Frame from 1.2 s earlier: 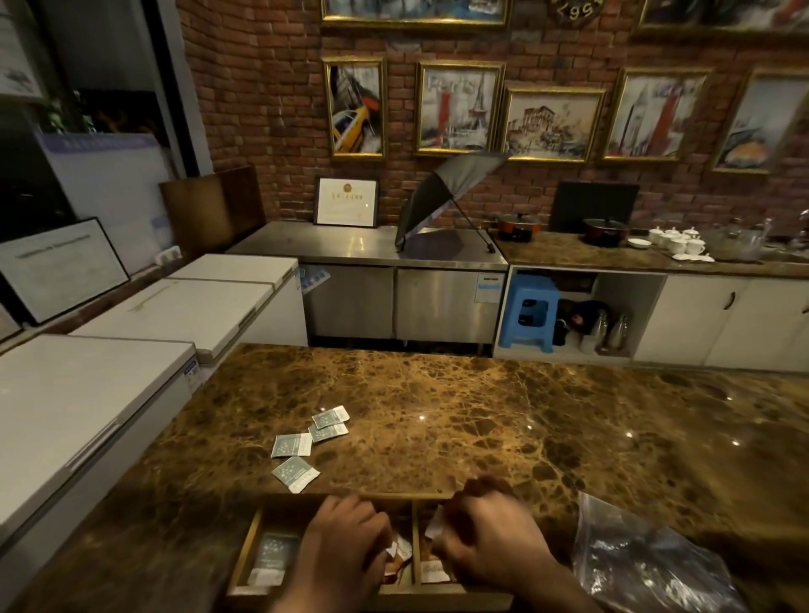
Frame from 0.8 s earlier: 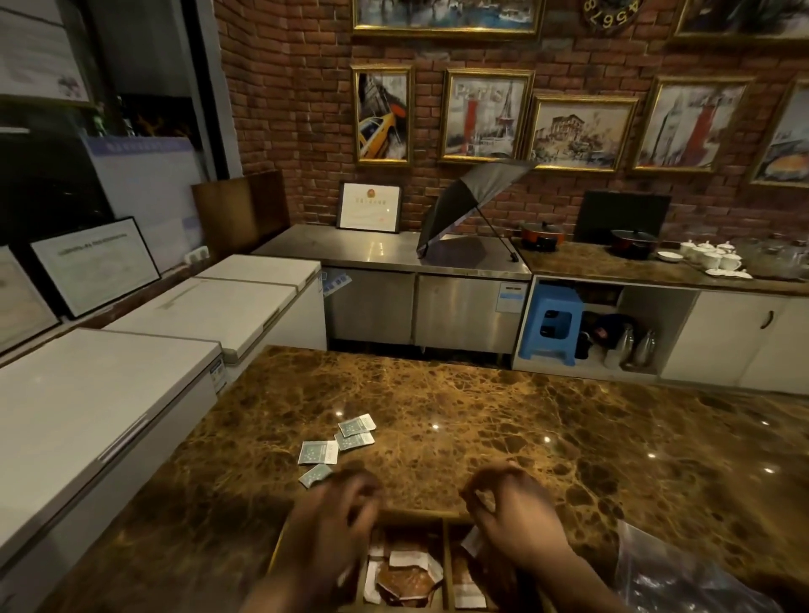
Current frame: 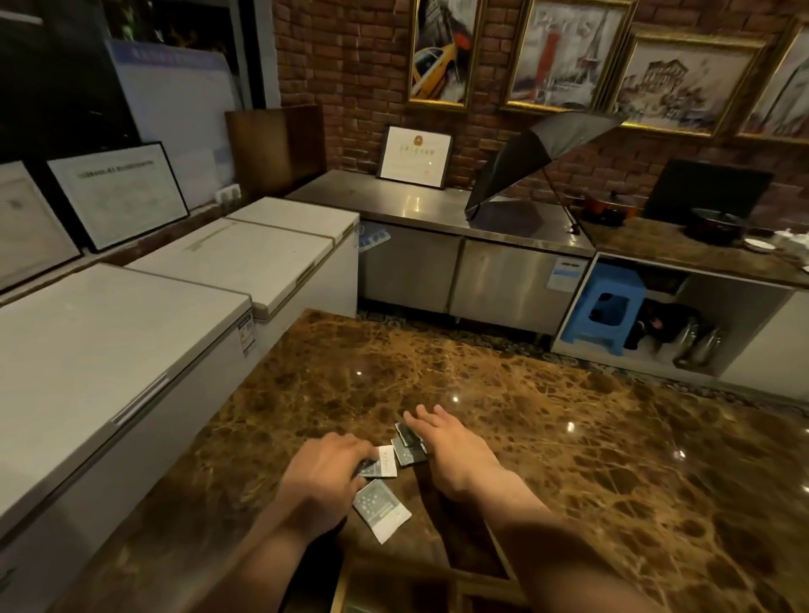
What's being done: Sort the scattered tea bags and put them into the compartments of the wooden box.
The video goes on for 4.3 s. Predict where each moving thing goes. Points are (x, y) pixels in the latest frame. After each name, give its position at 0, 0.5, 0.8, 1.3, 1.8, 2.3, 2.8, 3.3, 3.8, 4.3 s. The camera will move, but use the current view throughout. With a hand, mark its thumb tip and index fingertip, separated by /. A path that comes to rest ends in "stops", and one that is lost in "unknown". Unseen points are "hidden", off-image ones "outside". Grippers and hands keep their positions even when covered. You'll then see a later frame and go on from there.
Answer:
green and white tea bag: (408, 432) (435, 454) hidden hidden hidden hidden hidden hidden hidden hidden
green and white tea bag: (410, 452) (410, 452) (410, 452) (410, 452) (410, 452) (410, 452) (410, 453) (434, 478) (418, 580) hidden
green and white tea bag: (377, 463) (361, 467) (380, 575) outside outside hidden hidden hidden hidden hidden
green and white tea bag: (380, 509) (380, 509) (380, 509) (380, 509) (380, 509) (384, 512) (371, 507) (382, 508) outside hidden
left hand: (371, 470)/(382, 443) (369, 498)/(357, 458) outside/(380, 531) outside/(370, 607) outside/(363, 576) (372, 507)/(400, 471) (368, 519)/(368, 495) (377, 518)/(373, 513) outside outside
right hand: (437, 455)/(406, 410) (451, 452)/(432, 438) (429, 526)/(415, 498) outside outside (454, 474)/(452, 464) (421, 457)/(417, 448) (433, 489)/(432, 467) outside/(412, 575) outside

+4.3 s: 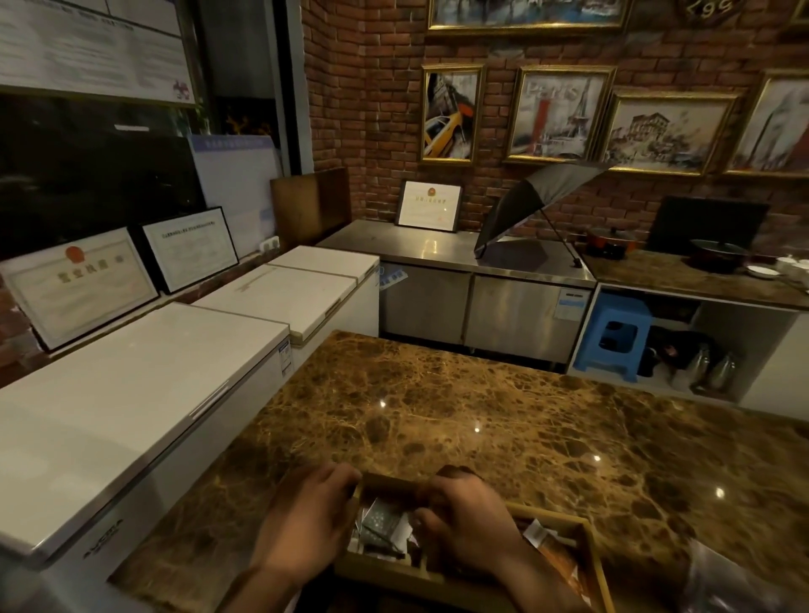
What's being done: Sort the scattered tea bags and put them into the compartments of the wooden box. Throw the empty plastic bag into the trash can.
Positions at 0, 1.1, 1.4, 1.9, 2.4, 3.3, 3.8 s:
clear plastic bag: (740, 583) outside outside outside (747, 515) (429, 300) outside
left hand: (356, 503)/(360, 489) outside/(736, 535) outside/(781, 599) outside (753, 533)/(773, 520) (379, 342)/(385, 307) outside
right hand: (415, 508)/(413, 497) outside outside outside outside (518, 340)/(507, 322) outside

